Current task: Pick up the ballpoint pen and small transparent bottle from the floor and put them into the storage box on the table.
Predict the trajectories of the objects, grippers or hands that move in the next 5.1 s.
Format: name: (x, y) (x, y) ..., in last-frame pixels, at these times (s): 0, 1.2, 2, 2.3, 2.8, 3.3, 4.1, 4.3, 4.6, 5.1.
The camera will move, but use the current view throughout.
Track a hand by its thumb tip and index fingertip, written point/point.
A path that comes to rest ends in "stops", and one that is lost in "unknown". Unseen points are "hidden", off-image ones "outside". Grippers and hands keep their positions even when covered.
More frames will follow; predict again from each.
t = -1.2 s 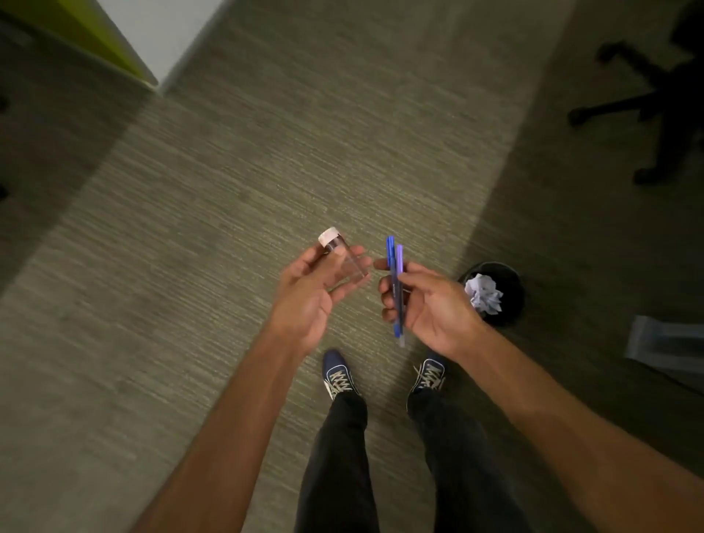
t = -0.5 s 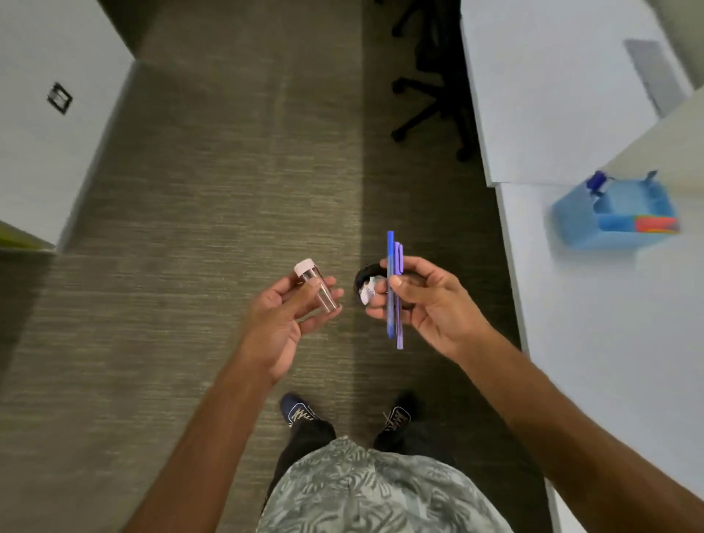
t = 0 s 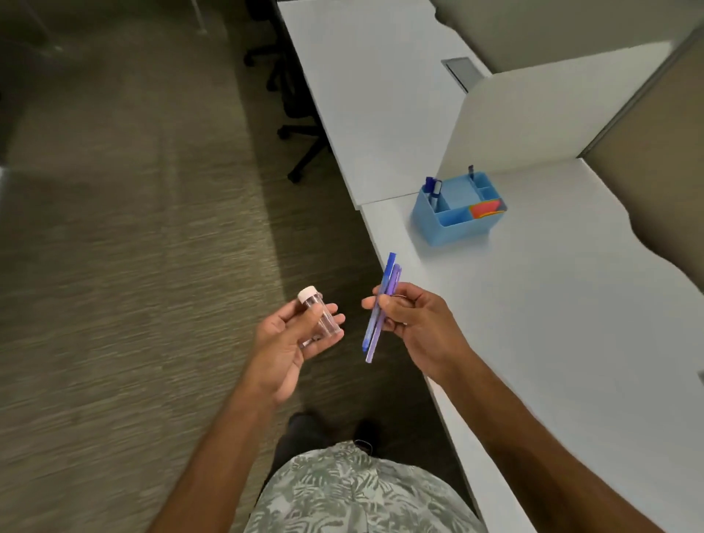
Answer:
blue and purple ballpoint pens: (382, 307) (508, 163) (486, 179) (480, 179) (480, 173) stops
small transparent bottle with pale cap: (320, 312) (441, 176) (446, 172) (445, 175) (455, 177) (477, 174) (494, 187) (491, 194) stops
left hand: (319, 306)/(322, 299) (445, 169)/(447, 173) (454, 164)/(452, 175) (452, 170)/(451, 176) (461, 172)/(457, 171) (479, 179)/(472, 167) (465, 179)/(453, 159) (462, 180)/(451, 158) (461, 180)/(451, 158) (464, 179)/(457, 153)
right hand: (381, 299)/(373, 292) (508, 164)/(513, 161) (482, 178)/(488, 179) (477, 180)/(482, 178) (495, 154)/(494, 153) (486, 168)/(488, 166) (490, 181)/(495, 182) (490, 189)/(493, 190) stops

